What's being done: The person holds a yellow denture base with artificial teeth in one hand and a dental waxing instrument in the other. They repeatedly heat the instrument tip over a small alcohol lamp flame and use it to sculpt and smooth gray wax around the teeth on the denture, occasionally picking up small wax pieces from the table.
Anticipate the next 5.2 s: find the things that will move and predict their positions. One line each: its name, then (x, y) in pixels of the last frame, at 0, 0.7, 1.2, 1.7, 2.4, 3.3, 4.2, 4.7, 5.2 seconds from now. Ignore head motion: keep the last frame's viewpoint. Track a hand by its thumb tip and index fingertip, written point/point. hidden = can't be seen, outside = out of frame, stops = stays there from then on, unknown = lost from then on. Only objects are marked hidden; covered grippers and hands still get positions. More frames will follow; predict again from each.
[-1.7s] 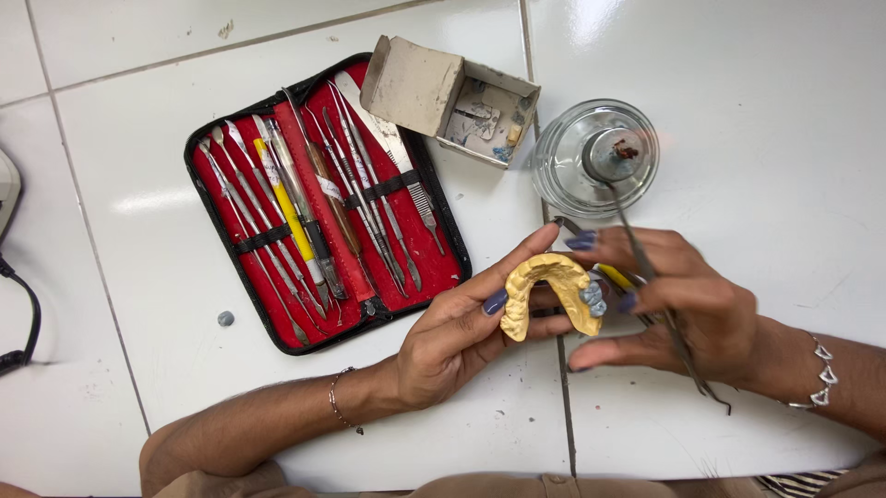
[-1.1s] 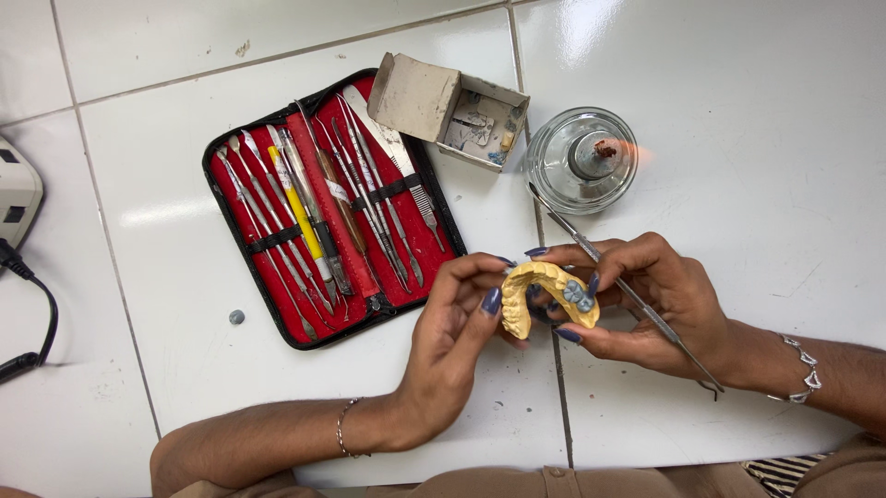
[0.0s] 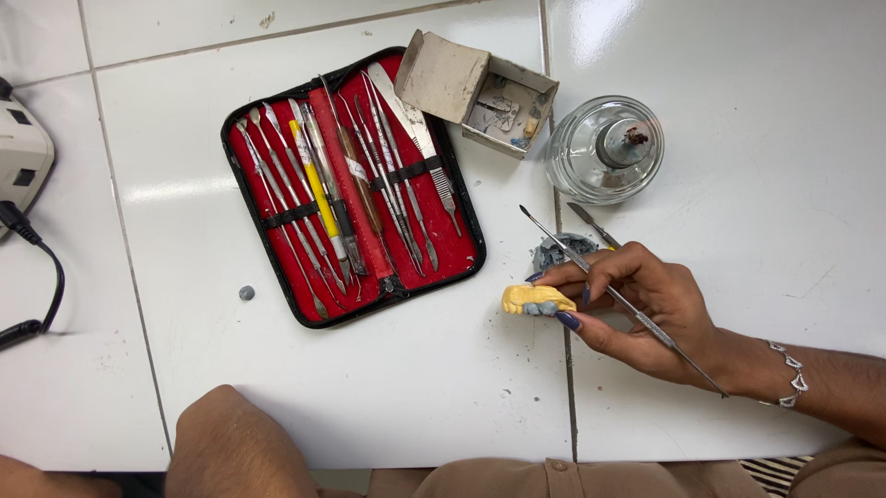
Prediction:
yellow dental arch model with gray wax teeth: (537, 300) (555, 296) (566, 302) (593, 273) (544, 224) (562, 253) stops
double-ended metal waxing instrument: (624, 302) (647, 294) (660, 296) (696, 288) (719, 244) (741, 283) (728, 339) stops
left hand: (413, 401)/(397, 346) (447, 447)/(442, 387) outside/(480, 483) (556, 307)/(564, 231) (510, 253)/(526, 181) (547, 294)/(546, 214) (555, 292)/(551, 224) stops
right hand: (577, 323)/(587, 291) (604, 317)/(618, 283) (623, 316)/(637, 290) (645, 306)/(678, 265) (688, 246)/(689, 222) (694, 294)/(704, 260) (686, 355)/(663, 328) (677, 353)/(661, 322) (687, 352)/(668, 321)

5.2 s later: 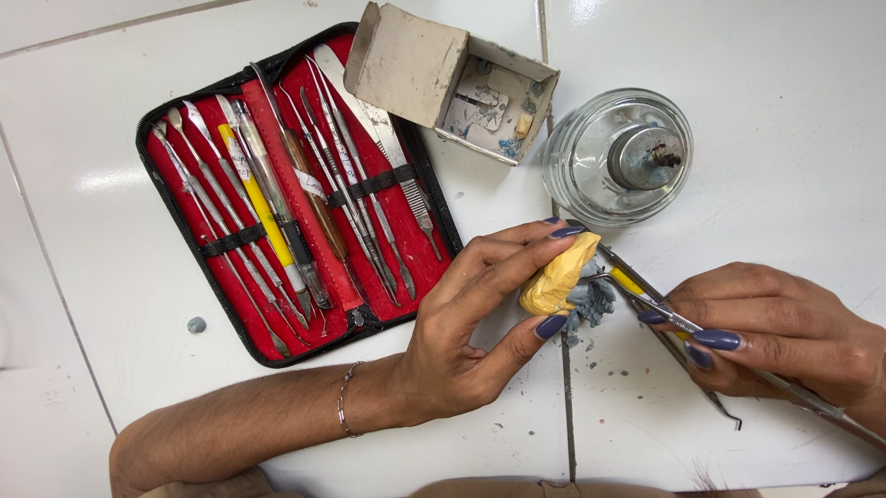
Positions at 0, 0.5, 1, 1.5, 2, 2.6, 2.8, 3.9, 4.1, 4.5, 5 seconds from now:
yellow dental arch model with gray wax teeth: (559, 274) (546, 266) (533, 259) (510, 240) (504, 229) (533, 245) (533, 249) stops
double-ended metal waxing instrument: (748, 362) (746, 361) (754, 304) (788, 267) (787, 259) (787, 262) (779, 311) (742, 327) (745, 325) (744, 323) (739, 331)
right hand: (701, 375)/(683, 347) (692, 373)/(689, 348) (706, 303)/(755, 295) (763, 274)/(771, 252) (767, 273)/(774, 245) (774, 280)/(777, 255) (775, 331)/(743, 304) (693, 329)/(712, 319) (695, 327)/(720, 319) (694, 320)/(712, 310) (692, 338)/(714, 326)

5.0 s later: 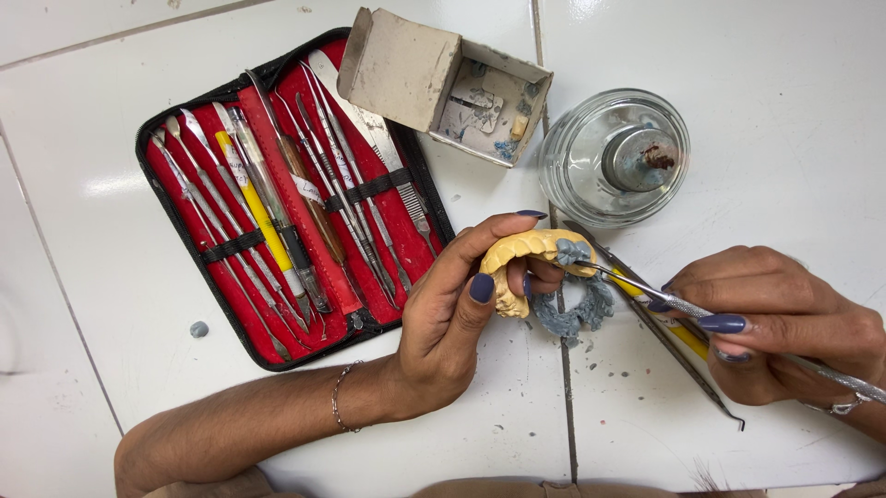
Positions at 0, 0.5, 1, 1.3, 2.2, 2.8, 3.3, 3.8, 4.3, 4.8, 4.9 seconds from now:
yellow dental arch model with gray wax teeth: (533, 255) (533, 255) (533, 254) (540, 260) (550, 274) (567, 281) (568, 281) (568, 290) (546, 314) (557, 290) (554, 274)
double-ended metal waxing instrument: (742, 331) (740, 332) (744, 331) (785, 311) (774, 275) (780, 276) (781, 276) (781, 277) (775, 320) (792, 271) (781, 297)
left hand: (483, 286)/(522, 229) (485, 289)/(522, 228) (486, 286)/(521, 223) (480, 274)/(509, 215) (500, 275)/(541, 216) (539, 312)/(551, 221) (520, 295)/(545, 242) (499, 281)/(539, 251) (518, 372)/(510, 294) (560, 369)/(520, 242) (561, 353)/(520, 237)
right hand: (695, 338)/(715, 326) (692, 333)/(714, 323) (713, 338)/(737, 323) (776, 336)/(772, 314) (747, 292)/(762, 266) (759, 290)/(766, 266) (764, 293)/(771, 269) (763, 290)/(770, 266) (765, 338)/(792, 310) (753, 279)/(771, 258) (747, 294)/(777, 278)

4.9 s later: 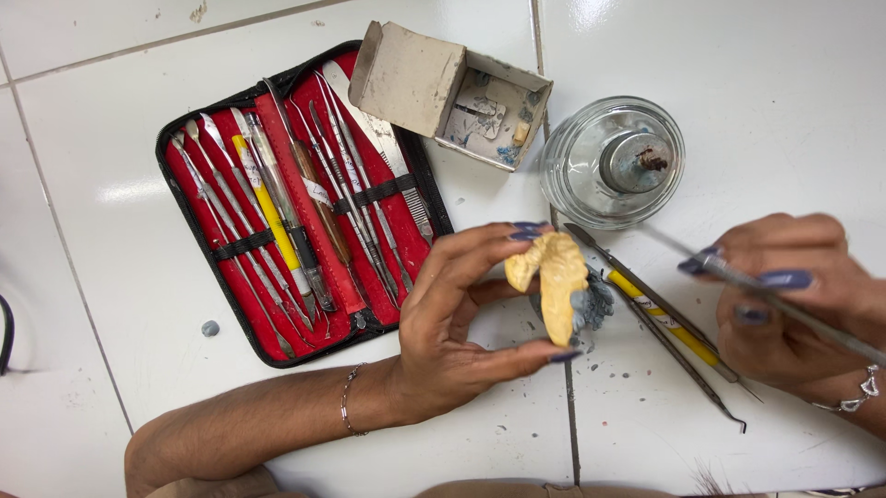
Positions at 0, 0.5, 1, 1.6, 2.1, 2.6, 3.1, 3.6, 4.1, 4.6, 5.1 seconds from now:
yellow dental arch model with gray wax teeth: (555, 274) (542, 243) stops
double-ended metal waxing instrument: (778, 297) (738, 330) (728, 328) stops
left hand: (563, 353)/(522, 238) (546, 316)/(506, 203) stops
right hand: (744, 294)/(773, 278) (728, 341)/(734, 325) (708, 338)/(716, 318) (707, 340)/(727, 318) (712, 340)/(722, 330) (707, 345)/(718, 326) (706, 346)/(722, 324) (699, 339)/(715, 311) (702, 345)/(704, 317) (699, 344)/(693, 328) (705, 346)/(703, 327)

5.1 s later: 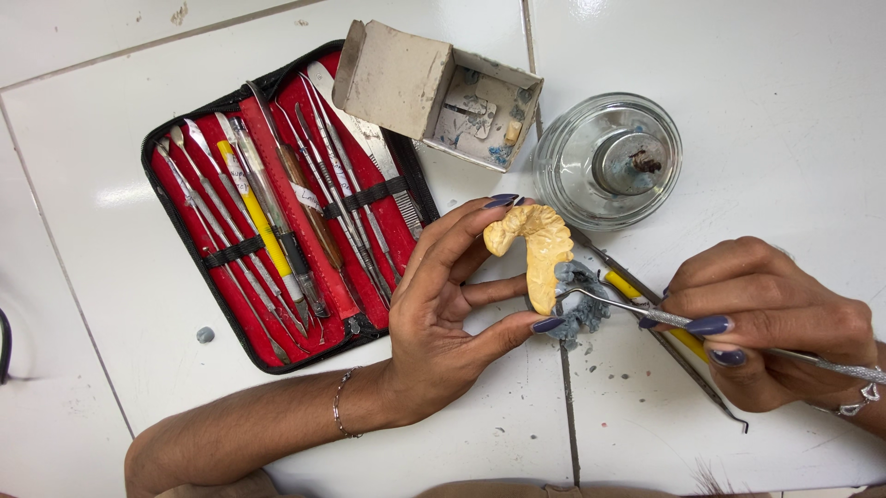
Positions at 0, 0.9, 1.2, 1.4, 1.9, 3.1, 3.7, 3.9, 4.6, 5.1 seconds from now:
yellow dental arch model with gray wax teeth: (540, 245) (537, 240) (538, 240) (537, 241) hidden (534, 239) (518, 229) (509, 232) (513, 258) (518, 236)
double-ended metal waxing instrument: (725, 333) (729, 323) (729, 321) (728, 324) (725, 319) (723, 323) (785, 308) (787, 285) (777, 272) (742, 297)
right hand: (706, 348)/(704, 328) (715, 342)/(712, 316) (714, 338)/(712, 309) (711, 339)/(707, 312) (708, 337)/(699, 311) (693, 334)/(697, 312) (753, 324)/(772, 303) (748, 299)/(773, 282) (773, 294)/(766, 267) (760, 326)/(763, 296)

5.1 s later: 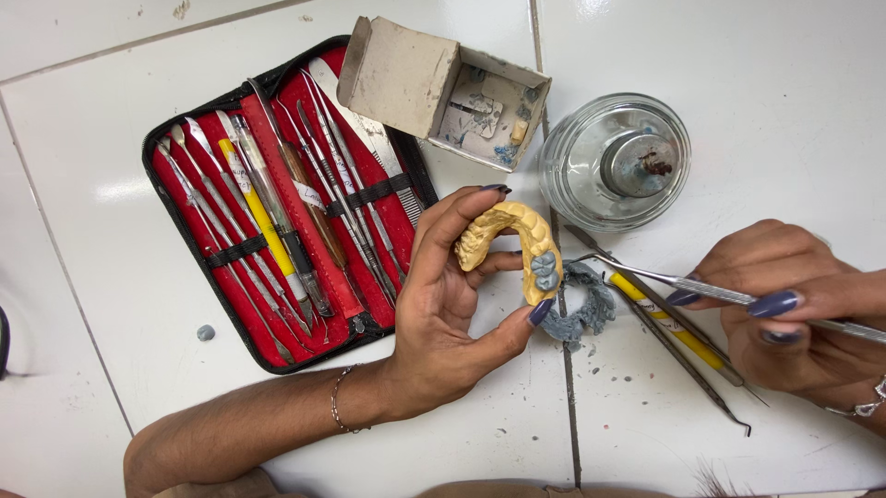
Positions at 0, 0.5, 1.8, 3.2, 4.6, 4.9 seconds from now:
double-ended metal waxing instrument: (748, 300) (732, 338) (732, 334) (729, 336) (738, 340) (795, 289)
left hand: (533, 313)/(484, 202) (538, 307)/(493, 208) (539, 308)/(503, 207) (540, 308)/(504, 206) (542, 311)/(504, 201) (534, 321)/(491, 202)
right hand: (766, 329)/(769, 300) (715, 365)/(751, 346) (700, 354)/(733, 338) (702, 355)/(731, 338) (730, 362)/(760, 335) (775, 335)/(776, 301)

